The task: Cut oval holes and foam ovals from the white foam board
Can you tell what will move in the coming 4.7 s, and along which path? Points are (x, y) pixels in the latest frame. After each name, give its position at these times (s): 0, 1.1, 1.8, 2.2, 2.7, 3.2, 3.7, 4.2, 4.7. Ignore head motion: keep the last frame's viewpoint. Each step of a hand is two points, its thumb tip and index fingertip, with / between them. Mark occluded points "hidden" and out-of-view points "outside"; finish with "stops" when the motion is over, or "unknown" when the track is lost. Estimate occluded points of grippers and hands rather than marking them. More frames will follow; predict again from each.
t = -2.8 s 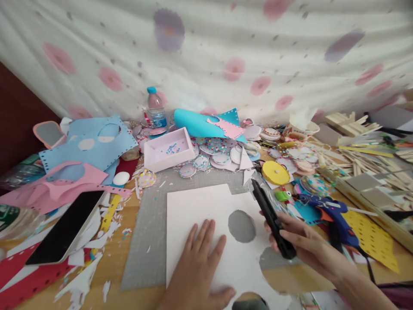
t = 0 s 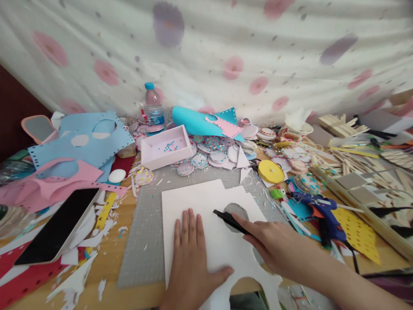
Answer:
black utility knife: (240, 226) (236, 219) (257, 237) (237, 252) (231, 252) (232, 252) (233, 246) (231, 238) (230, 230)
left hand: (227, 266)/(201, 216) (216, 270)/(194, 213) (216, 267)/(194, 211) (212, 261)/(192, 210) stops
right hand: (249, 235)/(232, 214) (251, 230)/(231, 208) (258, 245)/(244, 217) (248, 263)/(226, 234) (243, 263)/(222, 237) (254, 264)/(227, 239) (262, 260)/(229, 238) (260, 246)/(227, 234) (256, 226)/(229, 226)

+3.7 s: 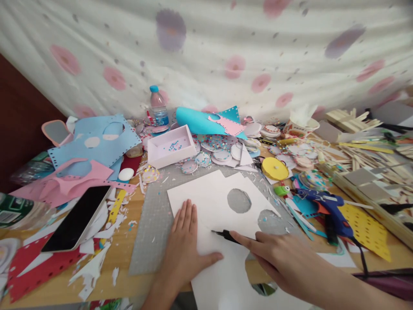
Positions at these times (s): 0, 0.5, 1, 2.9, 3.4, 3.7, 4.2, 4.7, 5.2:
black utility knife: (236, 239) (233, 232) (232, 224) (305, 233) (301, 229) (273, 210) (261, 225) stops
right hand: (265, 253)/(231, 231) (262, 240)/(230, 228) (258, 220)/(231, 220) (286, 237)/(296, 228) (287, 220)/(275, 205) (253, 202)/(250, 193) (235, 209)/(235, 202) (234, 212)/(230, 205) (237, 214)/(231, 207)

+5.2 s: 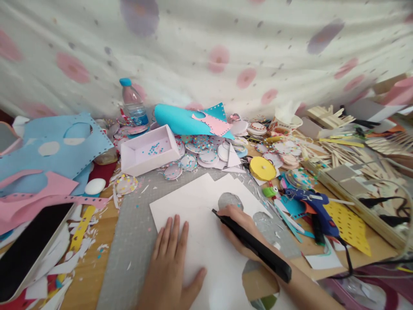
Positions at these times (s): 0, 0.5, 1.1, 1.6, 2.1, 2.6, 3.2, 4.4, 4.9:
black utility knife: (252, 243) (252, 248) (254, 252) (257, 255) (260, 257) (260, 264) (259, 271) (256, 285) (258, 287)
white foam board with oval holes: (219, 255) (219, 257) (219, 257) (219, 258) (221, 260) (223, 263) (222, 264) hidden hidden
left hand: (195, 260)/(188, 224) (195, 260)/(188, 224) (195, 261)/(189, 224) (195, 261)/(189, 224) (206, 284)/(189, 224) (206, 284)/(189, 224) (207, 287)/(189, 224) unknown
right hand: (225, 226)/(219, 219) (225, 228)/(218, 222) (226, 230)/(219, 224) (227, 232)/(220, 225) (231, 235)/(222, 229) (231, 239)/(224, 232) (230, 241)/(225, 235) (231, 247)/(222, 239) (228, 251)/(225, 243)

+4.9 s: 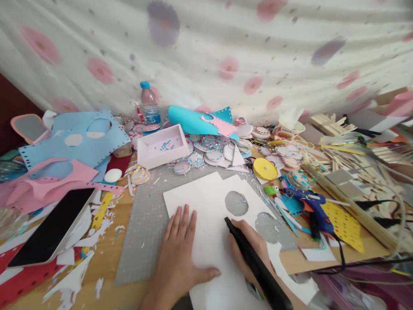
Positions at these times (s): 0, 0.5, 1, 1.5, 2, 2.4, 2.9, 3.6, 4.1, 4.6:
black utility knife: (257, 265) (253, 267) (326, 248) (304, 237) (258, 224) (249, 225) (248, 222) (248, 219) (250, 218) (248, 215)
white foam board with oval holes: hidden (223, 250) (210, 249) (218, 255) (220, 253) hidden hidden hidden (219, 252) (219, 252)
right hand: (231, 236)/(228, 229) (230, 236)/(229, 232) (279, 220)/(281, 214) (267, 223)/(265, 211) (227, 226)/(233, 228) (219, 229)/(229, 232) (220, 229)/(231, 229) (223, 227)/(233, 227) (225, 226)/(233, 227) (226, 226)/(235, 224)

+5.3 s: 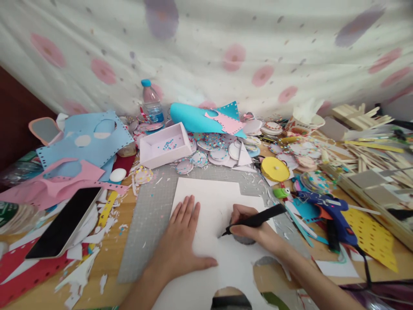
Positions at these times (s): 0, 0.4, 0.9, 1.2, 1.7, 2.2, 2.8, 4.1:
black utility knife: (256, 220) (272, 217) (292, 236) (263, 253) (232, 261) (227, 266) (225, 274) (235, 272)
right hand: (230, 227)/(240, 229) (247, 210)/(250, 216) (252, 226)/(256, 221) (225, 234)/(227, 224) (206, 241)/(202, 232) (205, 244)/(199, 235) (205, 251)/(194, 246) (213, 250)/(201, 245)

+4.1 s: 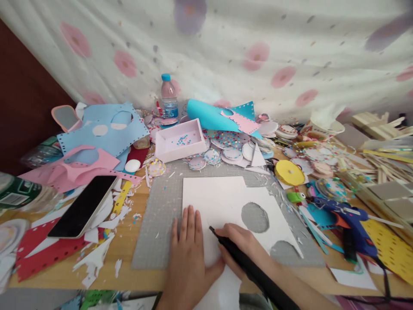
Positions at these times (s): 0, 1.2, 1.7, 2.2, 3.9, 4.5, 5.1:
black utility knife: (250, 269) (261, 270) (288, 245) (338, 286) hidden (399, 256) (294, 261)
white foam board with oval holes: (234, 250) (234, 250) (240, 257) (237, 258) (241, 239) (237, 235) (234, 232)
left hand: (216, 249)/(200, 213) (218, 251)/(201, 212) (197, 264)/(212, 240) (158, 229)/(155, 206) (176, 197)/(172, 188) unknown
right hand: (226, 246)/(215, 239) (238, 255)/(229, 249) (255, 235)/(248, 228) (288, 255)/(277, 246) unknown

